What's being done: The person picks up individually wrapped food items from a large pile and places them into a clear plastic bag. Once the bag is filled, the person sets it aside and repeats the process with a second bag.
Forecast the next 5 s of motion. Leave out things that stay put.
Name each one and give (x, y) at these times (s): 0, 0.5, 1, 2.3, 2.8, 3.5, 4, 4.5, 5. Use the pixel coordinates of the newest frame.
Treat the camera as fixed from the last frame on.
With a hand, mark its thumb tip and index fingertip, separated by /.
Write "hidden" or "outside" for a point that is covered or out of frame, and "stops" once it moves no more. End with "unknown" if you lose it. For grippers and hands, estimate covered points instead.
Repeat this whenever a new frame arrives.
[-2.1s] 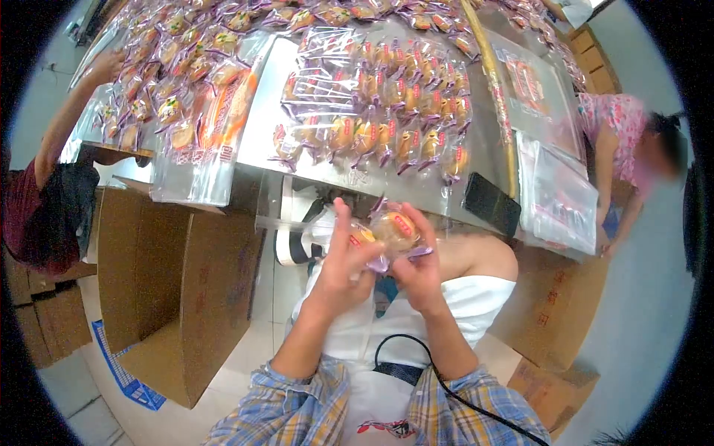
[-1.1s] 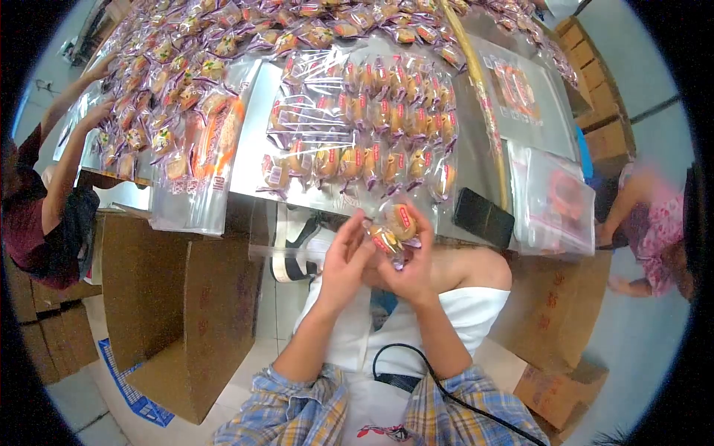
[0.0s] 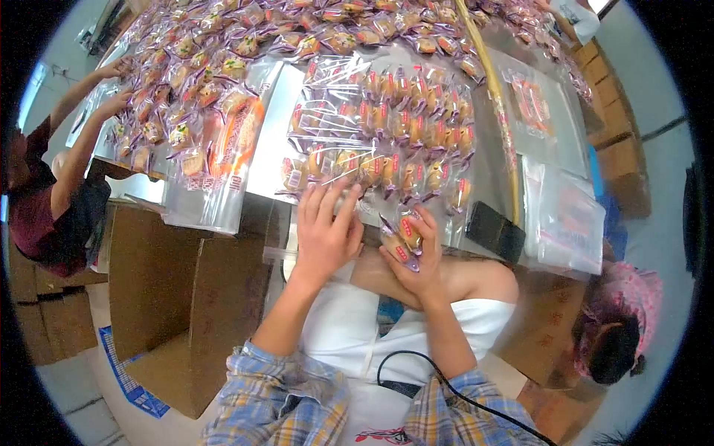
left hand: (351, 216)/(357, 187) (351, 204)/(354, 174) (352, 195)/(354, 170) (332, 190)/(321, 170) (347, 198)/(348, 172) (353, 196)/(356, 170) (372, 196)/(375, 165) (370, 194)/(383, 171) (370, 199)/(381, 169)
right hand: (381, 250)/(410, 216) (382, 251)/(406, 218) (387, 252)/(409, 220) (385, 254)/(407, 220) (386, 254)/(407, 220) (384, 253)/(406, 220) (386, 254)/(406, 220) (383, 253)/(396, 228) (382, 252)/(395, 226)

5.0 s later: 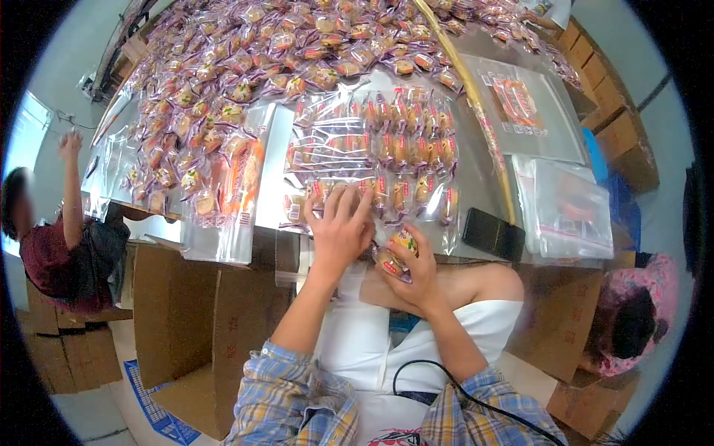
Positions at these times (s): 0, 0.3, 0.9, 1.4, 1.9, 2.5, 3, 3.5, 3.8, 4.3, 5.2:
pair of purple-wrapped pastries: (397, 252) (397, 255) (395, 253) (396, 254) (395, 253) (394, 253) (396, 251) (414, 235) stops
clear plastic bag filled with pastries: (370, 169) (370, 171) (371, 172) (373, 171) (375, 169) (376, 169) (379, 167) stops
left hand: (365, 220)/(369, 192) (365, 220)/(365, 189) (325, 227)/(281, 213) (319, 214)/(289, 196) (329, 214)/(317, 190) (334, 214)/(320, 190) (326, 208)/(314, 183) (317, 225)/(293, 192) (302, 207)/(290, 193) (370, 230)/(375, 201) (399, 210)/(399, 187)
right hand: (382, 268)/(389, 242) (382, 268)/(389, 242) (383, 268)/(389, 243) (382, 268)/(389, 243) (383, 268)/(388, 242) (382, 266)/(387, 241) (381, 266)/(390, 240) (401, 242)/(410, 219) stops

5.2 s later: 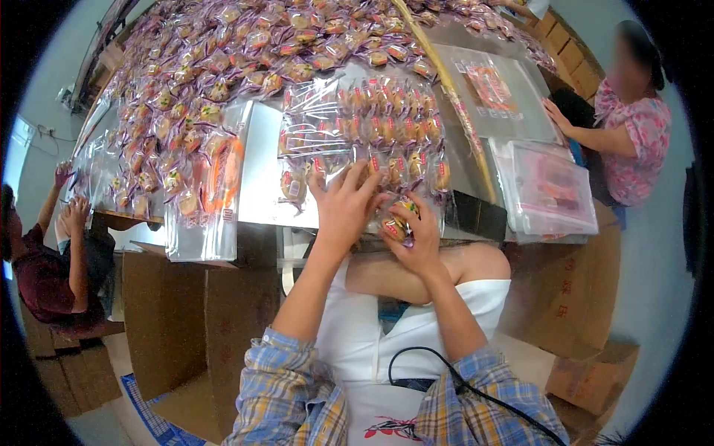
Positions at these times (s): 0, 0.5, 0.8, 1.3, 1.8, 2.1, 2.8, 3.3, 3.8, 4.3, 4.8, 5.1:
pair of purple-wrapped pastries: (399, 221) (408, 215) (411, 214) (396, 206) (405, 189) (403, 184) (408, 184) (391, 185) (391, 186) (394, 177) (397, 169) (396, 169)
left hand: (380, 195)/(378, 173) (377, 192)/(374, 174) (376, 192)/(375, 174) (373, 194)/(373, 174) (371, 189)/(368, 174) (370, 185)/(368, 175) (369, 183)/(363, 178) (370, 188)/(367, 168) (393, 204)/(376, 168) (404, 195)/(388, 168) (397, 188)/(389, 161) (401, 180)/(390, 158)
right hand: (385, 232)/(394, 208) (395, 224)/(410, 199) (398, 221)/(411, 200) (393, 221)/(406, 192) (386, 188)/(404, 176) (388, 181)/(402, 168) (394, 176)/(409, 168) (376, 190)/(394, 167) (405, 200)/(397, 165) (418, 197)/(394, 160) (413, 177)/(409, 147) (411, 175)/(408, 151)

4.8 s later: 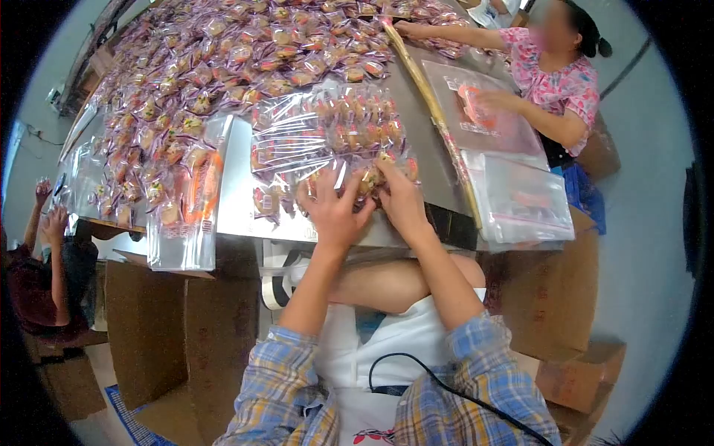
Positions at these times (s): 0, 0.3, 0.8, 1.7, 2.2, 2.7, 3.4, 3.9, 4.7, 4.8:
left hand: (367, 199)/(359, 173) (371, 192)/(360, 170) (362, 190)/(354, 169) (367, 194)/(360, 176) (362, 193)/(360, 164) (364, 189)/(357, 164) (355, 190)/(354, 163) (354, 194)/(339, 161) (322, 192)/(325, 177) (318, 192)/(324, 178)
right hand: (383, 188)/(379, 159) (382, 186)/(378, 163) (381, 184)/(381, 174) (385, 176)/(383, 158) (381, 179)/(382, 156) (376, 179)/(377, 156) (385, 172)/(378, 149) (363, 201)/(373, 158) (346, 195)/(348, 169) (349, 194)/(349, 171)

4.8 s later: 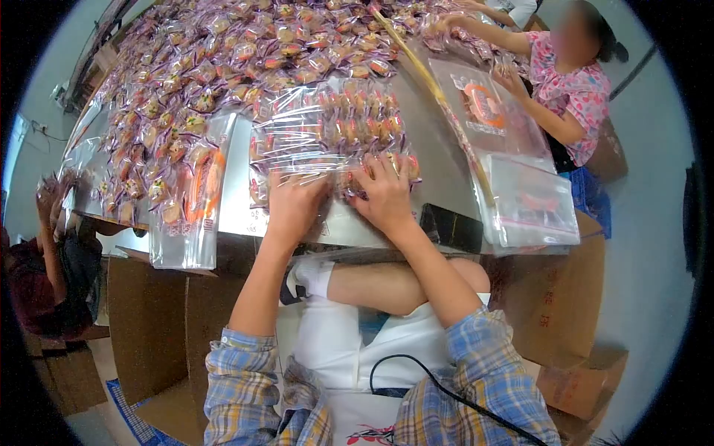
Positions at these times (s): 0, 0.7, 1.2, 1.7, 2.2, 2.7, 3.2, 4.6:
left hand: (320, 193)/(326, 179) (352, 194)/(345, 165) (342, 188)/(341, 168) (347, 196)/(353, 166) (381, 192)/(386, 164) (394, 191)/(399, 172) (384, 195)/(389, 173) (302, 205)/(292, 183)
right hand: (352, 196)/(352, 172) (363, 196)/(357, 162) (363, 182)/(357, 153) (417, 183)/(427, 161) (415, 188)/(417, 177) (416, 195)/(415, 185) (397, 211)/(393, 195) (326, 206)/(330, 165)

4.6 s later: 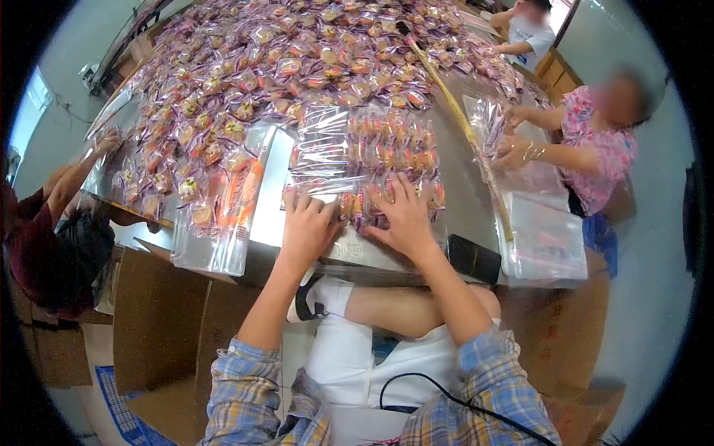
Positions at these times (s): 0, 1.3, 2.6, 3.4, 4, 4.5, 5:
left hand: (339, 224)/(332, 202) (325, 208)/(320, 191) (325, 206)/(326, 188) (363, 212)/(353, 182) (372, 216)/(368, 183) (363, 211)/(359, 181) (367, 209)/(367, 176)
right hand: (363, 227)/(371, 190) (347, 215)/(361, 188) (346, 215)/(353, 190) (381, 219)/(382, 187) (385, 214)/(390, 180) (391, 211)/(393, 188) (416, 235)/(417, 215)

